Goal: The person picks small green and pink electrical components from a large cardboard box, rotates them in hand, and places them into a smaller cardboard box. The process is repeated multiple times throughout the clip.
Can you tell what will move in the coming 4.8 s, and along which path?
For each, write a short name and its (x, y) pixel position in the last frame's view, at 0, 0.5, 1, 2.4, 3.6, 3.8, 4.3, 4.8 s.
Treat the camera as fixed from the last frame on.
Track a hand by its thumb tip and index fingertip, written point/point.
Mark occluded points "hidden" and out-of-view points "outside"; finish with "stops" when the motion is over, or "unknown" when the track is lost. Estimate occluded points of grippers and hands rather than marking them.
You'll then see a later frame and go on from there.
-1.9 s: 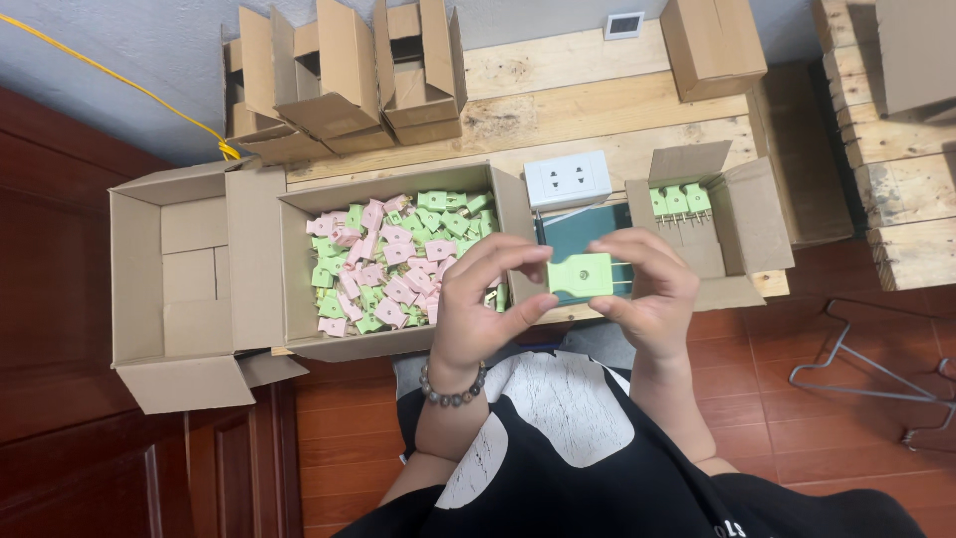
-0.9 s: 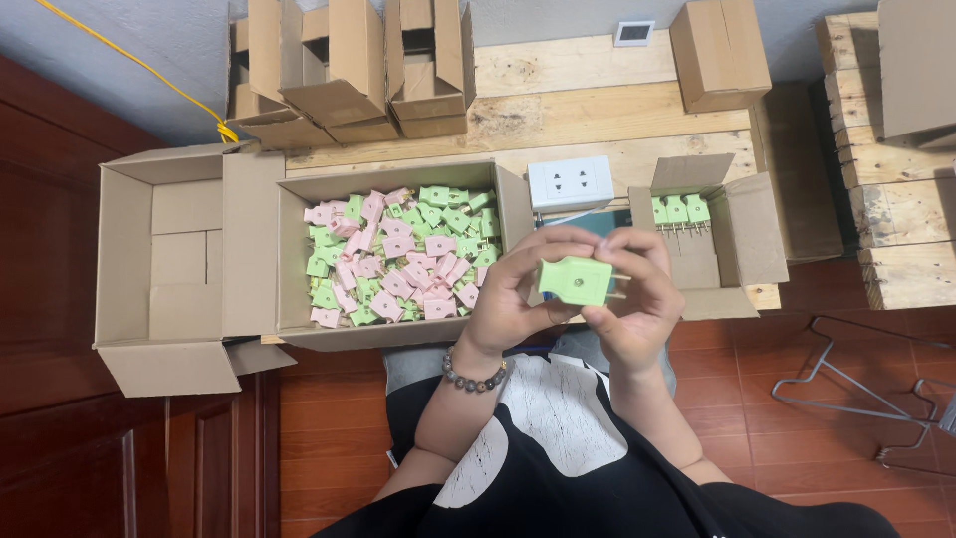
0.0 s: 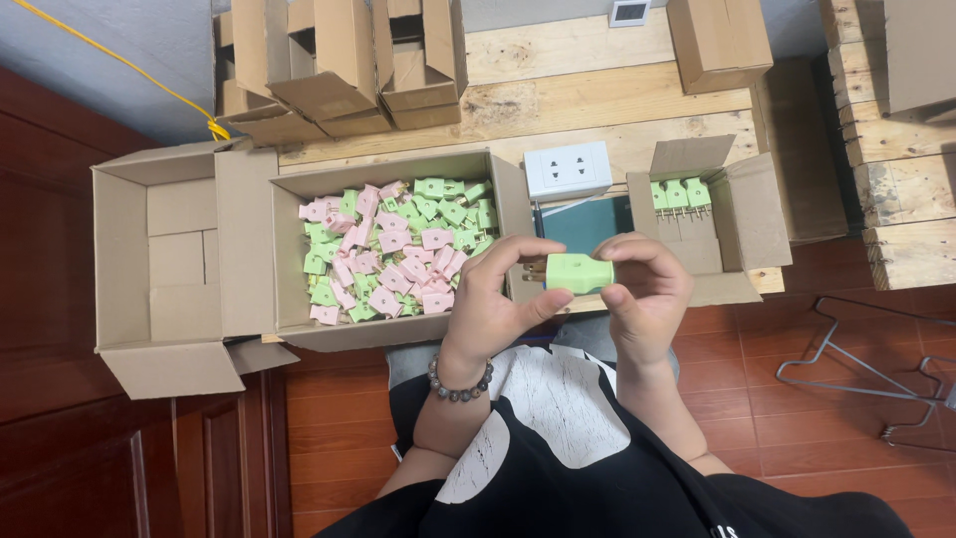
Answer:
green two-pin plug: (578, 272) (587, 267) (596, 253) (597, 223) (578, 229) (578, 220) (574, 208) (576, 208)
left hand: (573, 297)/(563, 252) (578, 298)/(568, 242) (584, 280)/(577, 223) (584, 239)/(593, 189) (594, 250)/(595, 186) (583, 251)/(583, 184) (584, 236)/(575, 183) (573, 233)/(580, 209)
right hand: (601, 288)/(606, 257) (611, 282)/(616, 250) (620, 263)/(629, 229) (604, 213)/(583, 181) (575, 253)/(581, 184) (595, 252)/(603, 195) (593, 230)/(598, 189) (580, 236)/(600, 222)

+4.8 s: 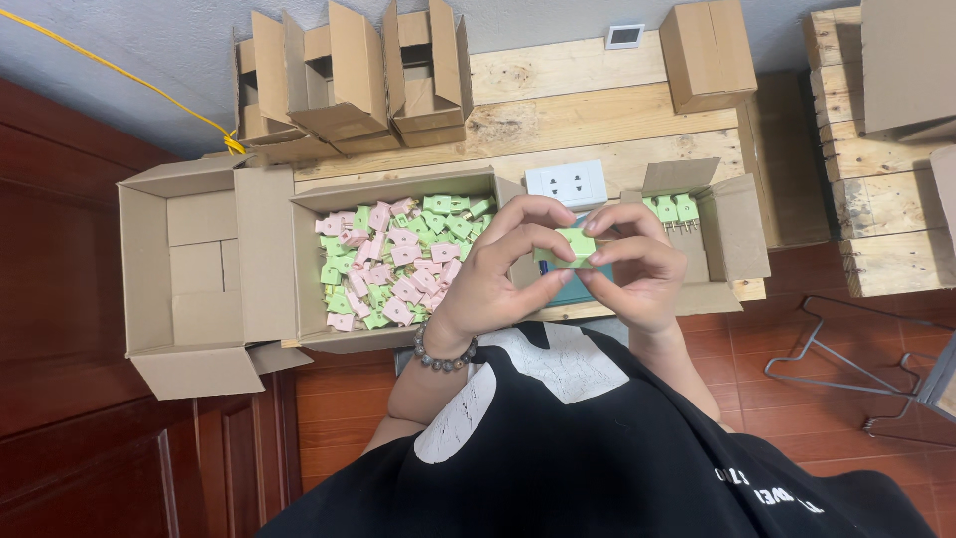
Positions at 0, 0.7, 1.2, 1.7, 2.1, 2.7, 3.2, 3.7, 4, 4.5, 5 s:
green two-pin plug: (572, 248) (563, 242) (574, 231) (551, 168) (560, 167) (575, 166) (588, 164) hidden hidden hidden (584, 182)
left hand: (570, 271)/(575, 255) (562, 263)/(556, 199) (561, 254)/(581, 213) (539, 183)/(543, 166) (553, 171)/(553, 175) (547, 183)/(547, 171) (574, 171)/(589, 167) (582, 171)/(584, 176) (580, 185)/(583, 179) (578, 189)/(575, 174) (570, 196)/(583, 173)
right hand: (576, 268)/(593, 258) (575, 265)/(612, 217) (573, 247)/(604, 193) (541, 220)/(555, 188) (541, 223)/(553, 192) (542, 226)/(556, 195) (543, 228)/(556, 195) (544, 230)/(558, 203) (547, 230)/(562, 211) (543, 233)/(562, 210) (568, 234)/(593, 200)

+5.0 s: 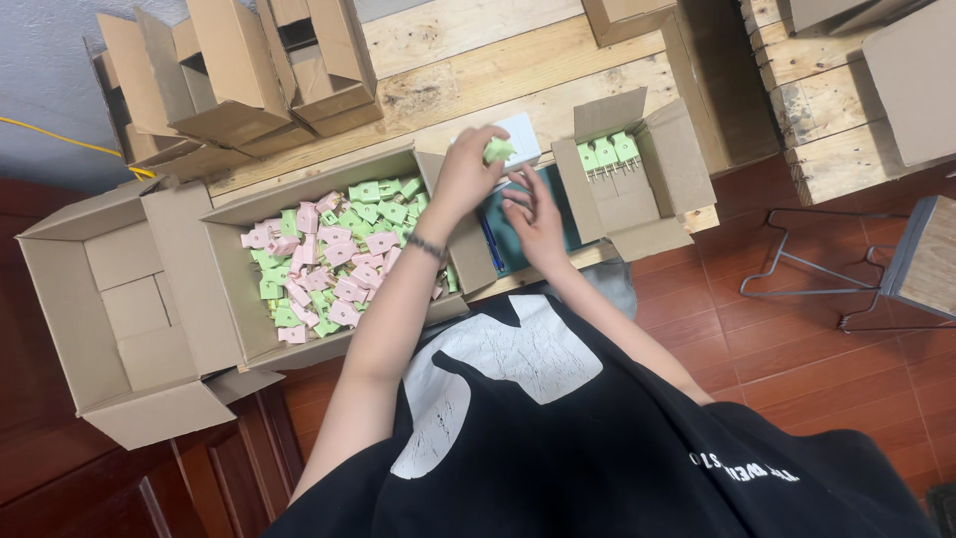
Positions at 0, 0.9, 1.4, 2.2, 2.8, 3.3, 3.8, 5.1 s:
green two-pin plug: (497, 149) (612, 197) (606, 214) (603, 215) (591, 236) stops
green two-pin plug: (374, 218) (374, 218) (374, 218) (374, 218) (369, 203) (462, 279) (486, 295) (499, 290)
left hand: (499, 164)/(507, 136) (472, 223)/(477, 211) (431, 217)/(435, 209) (372, 218)/(380, 203) (366, 221)/(364, 196) (461, 277)/(453, 248) (483, 302)/(469, 267) (524, 296)/(516, 252)
right hand: (506, 204)/(526, 163) (613, 201)/(617, 182) (610, 218)/(606, 200) (609, 200)/(611, 197) (559, 201)/(553, 189) (501, 277)/(506, 229) (520, 300)/(521, 249) (525, 293)/(534, 247)

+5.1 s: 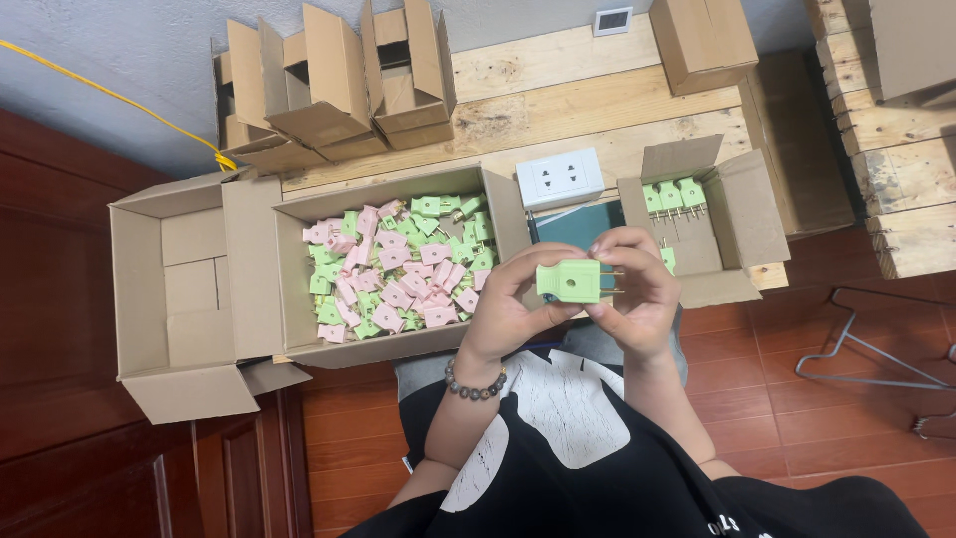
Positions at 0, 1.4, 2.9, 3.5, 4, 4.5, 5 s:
green two-pin plug: (572, 281) (566, 280) (572, 286) (574, 282) (584, 260) (590, 269) (580, 272)
left hand: (586, 303)/(583, 258) (574, 301)/(552, 256) (577, 314)/(557, 264) (579, 299)/(577, 263) (565, 286)/(586, 259) (571, 292)/(578, 257) (559, 284)/(559, 254)
right hand: (585, 302)/(600, 258) (594, 290)/(590, 263) (589, 291)/(592, 260) (562, 290)/(559, 258) (603, 272)/(599, 240) (606, 272)/(603, 247) (590, 284)/(605, 263)

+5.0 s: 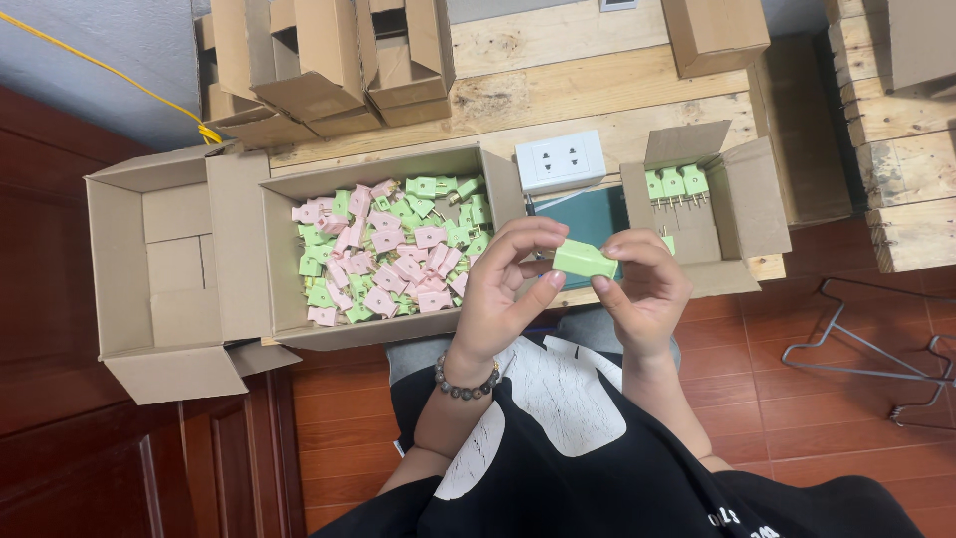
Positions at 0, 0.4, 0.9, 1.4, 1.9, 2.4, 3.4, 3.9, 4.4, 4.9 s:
green two-pin plug: (583, 260) (578, 255) (587, 259) (587, 259) (570, 262) (580, 277) (583, 260) (587, 277) (578, 265) (586, 282)
left hand: (561, 273)/(563, 240) (558, 269)/(557, 240) (570, 283)/(570, 244) (571, 281)/(562, 233) (562, 272)/(564, 235) (585, 302)/(574, 251) (560, 270)/(556, 237) (569, 297)/(551, 252) (568, 289)/(553, 249) (598, 287)/(593, 264)
right hand: (592, 272)/(609, 251) (599, 270)/(607, 246) (598, 265)/(610, 231) (600, 271)/(619, 240) (579, 286)/(597, 266) (589, 271)/(581, 247) (606, 282)/(613, 237) (626, 294)/(602, 259) (603, 279)/(597, 237) (591, 258)/(543, 238)

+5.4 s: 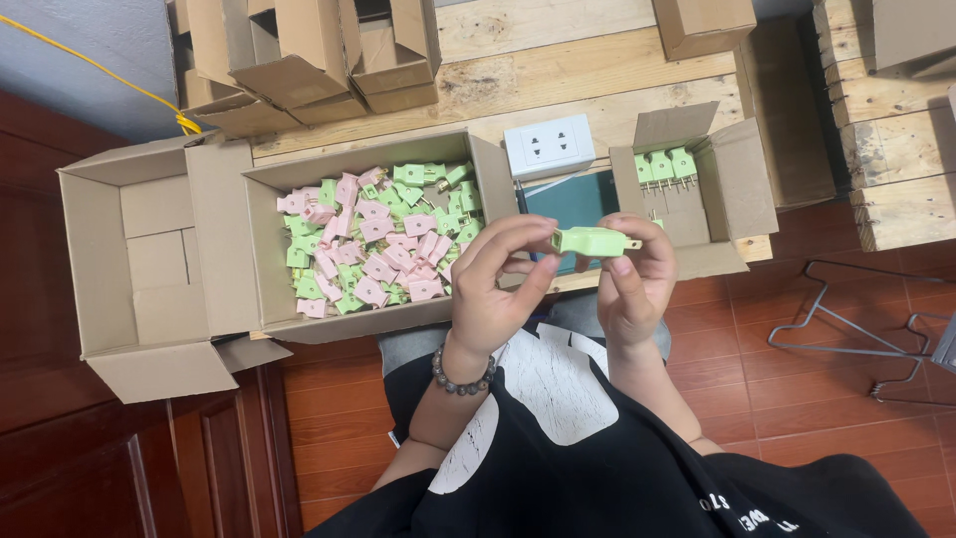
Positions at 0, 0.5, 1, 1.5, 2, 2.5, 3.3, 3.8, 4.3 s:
green two-pin plug: (590, 242) (571, 251) (576, 254) (569, 250) (564, 248) (561, 244) hidden hidden hidden
left hand: (555, 254)/(553, 229) (549, 258)/(536, 237) (558, 258)/(557, 225) (553, 264)/(543, 235) (555, 265)/(557, 240) (566, 269)/(559, 216) (532, 129)/(530, 134) (541, 136)/(543, 141) (538, 134)/(540, 138)
right hand: (611, 257)/(609, 223) (598, 273)/(598, 229) (573, 283)/(605, 234) (574, 267)/(597, 223) (560, 261)/(579, 217) (570, 262)/(576, 217) (513, 197)/(532, 155) (519, 198)/(540, 160) (519, 195)/(545, 155)

